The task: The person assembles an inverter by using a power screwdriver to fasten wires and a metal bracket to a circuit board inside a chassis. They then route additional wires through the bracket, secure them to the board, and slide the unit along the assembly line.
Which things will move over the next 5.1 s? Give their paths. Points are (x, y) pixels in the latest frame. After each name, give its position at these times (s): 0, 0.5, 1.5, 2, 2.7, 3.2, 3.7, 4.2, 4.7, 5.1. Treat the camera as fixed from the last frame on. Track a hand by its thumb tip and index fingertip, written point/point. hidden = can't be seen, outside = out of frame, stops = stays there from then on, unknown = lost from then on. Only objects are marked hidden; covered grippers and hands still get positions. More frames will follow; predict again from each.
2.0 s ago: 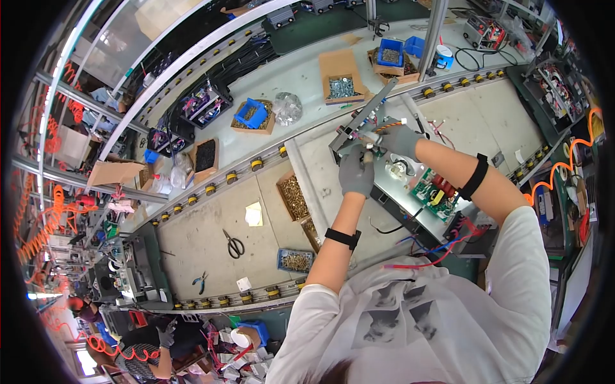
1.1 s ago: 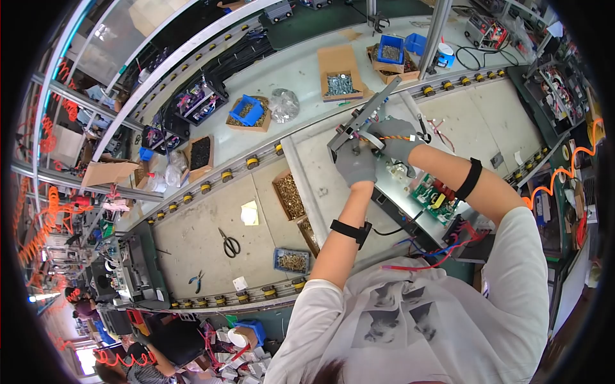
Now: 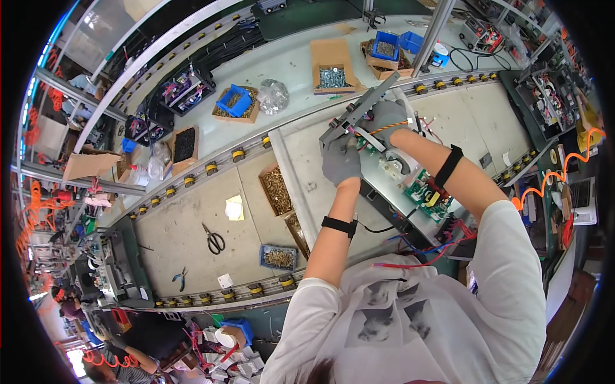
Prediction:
twisted orange wire: (391, 126) (391, 126) (391, 126) (391, 126) (391, 126) (407, 135) (400, 146) (399, 135) hidden hidden
left hand: (352, 139)/(345, 140) (348, 133)/(333, 124) (347, 133)/(332, 124) (349, 132)/(334, 125) (349, 150)/(329, 136) outside/(517, 381) outside outside (390, 159)/(388, 140) (379, 135)/(372, 130)
right hand: (362, 123)/(374, 114) (361, 124)/(374, 116) (364, 120)/(374, 114) (365, 119)/(374, 112) (367, 128)/(373, 117) (398, 163)/(394, 139) (400, 156)/(404, 141) (404, 134)/(407, 129) (400, 118)/(395, 109) (380, 123)/(375, 119)

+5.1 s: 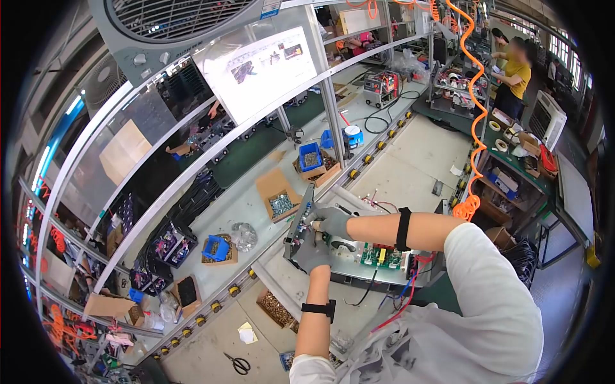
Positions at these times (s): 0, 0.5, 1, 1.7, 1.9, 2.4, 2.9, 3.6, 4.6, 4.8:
left hand: (318, 234)/(313, 233) (311, 244)/(310, 242) (303, 245)/(298, 247) (293, 246)/(279, 231) (293, 245)/(283, 231) (294, 248)/(290, 235) (294, 250)/(289, 234) (291, 250)/(277, 242) (298, 241)/(289, 236) (293, 238)/(281, 225)
right hand: (313, 226)/(309, 225) (316, 247)/(310, 236) (316, 250)/(315, 245) (312, 233)/(313, 231) (309, 234)/(312, 231) (308, 233)/(313, 230) (307, 233)/(312, 231) (314, 238)/(314, 231) (309, 237)/(312, 236) (308, 232)/(310, 233)

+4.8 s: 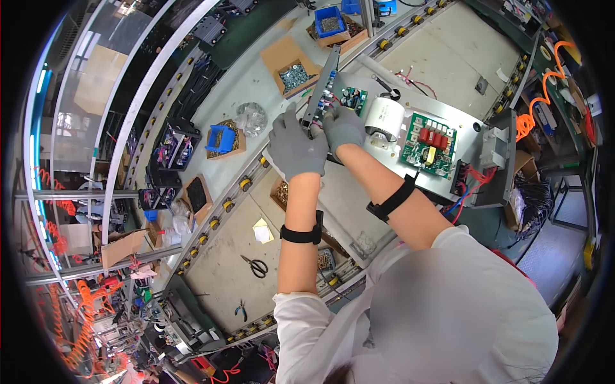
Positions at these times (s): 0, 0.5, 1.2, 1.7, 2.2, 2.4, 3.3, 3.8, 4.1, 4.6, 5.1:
gray ribbon cable: hidden hidden hidden hidden hidden hidden (330, 136) (330, 136) (332, 131) (336, 122) (335, 124)
left hand: (312, 124)/(294, 106) (308, 124)/(303, 106) (310, 125)/(308, 102) (309, 126)/(307, 102) (307, 125)/(307, 100) (309, 127)/(309, 103) (311, 125)/(309, 102) (313, 125)/(309, 103) (312, 142)/(298, 132) (329, 137)/(322, 126) (336, 136)/(326, 133)
right hand: (331, 113)/(334, 113) (327, 112)/(331, 112) (322, 116)/(335, 114) (327, 112)/(331, 114) (325, 111)/(333, 113) (323, 110)/(332, 113) (325, 114)/(330, 111) (330, 121)/(328, 120) (330, 124)/(335, 116) (348, 139)/(355, 131) (344, 113)/(332, 98)

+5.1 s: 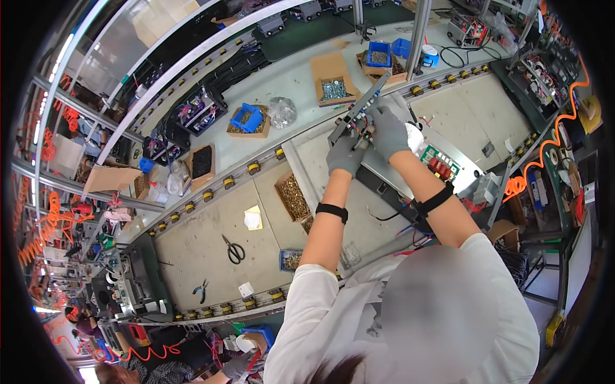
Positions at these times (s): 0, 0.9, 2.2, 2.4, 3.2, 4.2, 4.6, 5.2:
gray ribbon cable: (363, 136) (345, 151) hidden hidden hidden hidden hidden hidden
black cable with white connector: (384, 218) (384, 218) (360, 204) (355, 197) (378, 135) (372, 134) (370, 140) (368, 146)
left hand: (363, 145)/(354, 141) (339, 186)/(348, 173) (348, 214)/(346, 204) (345, 209)/(341, 200) (367, 152)/(369, 135) (359, 143)/(359, 135) stops
right hand: (377, 127)/(372, 112) (402, 137)/(404, 131) (375, 209)/(362, 197) (375, 200)/(359, 188) (383, 119)/(379, 118) (377, 119)/(377, 116) stops

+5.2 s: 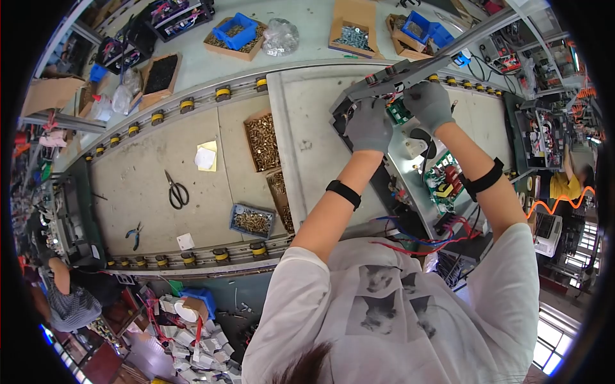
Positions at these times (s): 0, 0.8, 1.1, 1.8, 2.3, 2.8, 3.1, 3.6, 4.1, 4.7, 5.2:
gray ribbon cable: hidden (350, 119) (354, 121) (387, 141) (387, 100) (381, 102) (384, 103) (392, 106) (392, 140) (397, 173) (397, 173)
black cable with white connector: (401, 127) (405, 176) stops
left hand: (383, 112)/(382, 104) (359, 132)/(351, 122) (361, 137)/(356, 130) (398, 151)/(397, 149) (413, 148)/(414, 140) (404, 144)/(407, 137) (396, 127)/(390, 103) (393, 129)/(385, 101) (388, 119)/(384, 101) (392, 139)/(385, 118) (396, 154)/(382, 160)
right hand: (407, 95)/(410, 96) (410, 126)/(406, 101) (413, 140)/(412, 124) (408, 152)/(408, 147) (402, 99)/(404, 93) (401, 101)/(402, 95) (405, 121)/(405, 107) (408, 127)/(405, 100) (409, 127)/(402, 107) (465, 170)/(456, 134) (521, 242)/(531, 232)

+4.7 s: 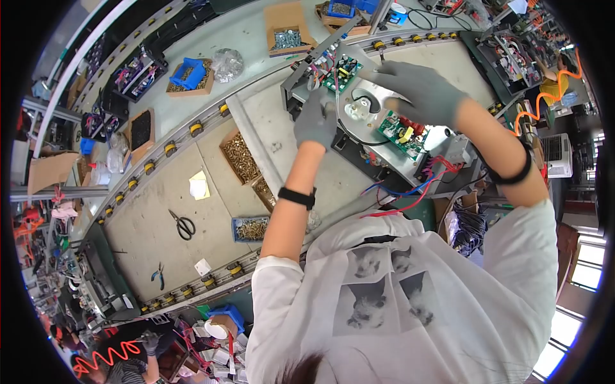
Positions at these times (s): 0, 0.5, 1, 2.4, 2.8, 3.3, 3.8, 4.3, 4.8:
open inverter chassis: (378, 118) (380, 116) (379, 121) (358, 105) stops
power screwdriver: hidden hidden hidden hidden (488, 168) (448, 171) (464, 170) (492, 187) (470, 177)
blue wire: (402, 193) (402, 193) (402, 193) (429, 149) (444, 139) (422, 148) stops
left hand: (332, 108)/(320, 94) (346, 121)/(339, 132) (338, 118)/(331, 124) (447, 169)/(442, 165) (446, 187)/(443, 169) (358, 209)/(351, 204) (273, 210)/(272, 207) (251, 167)/(244, 164) (249, 178)/(236, 163)
right hand: (395, 101)/(368, 73) (509, 155)/(519, 141) (474, 154)/(468, 132) (427, 169)/(417, 162) (462, 162)/(451, 152) (444, 181)/(453, 172) (461, 168)/(464, 164) (503, 177)/(503, 163) (470, 182)/(475, 161)

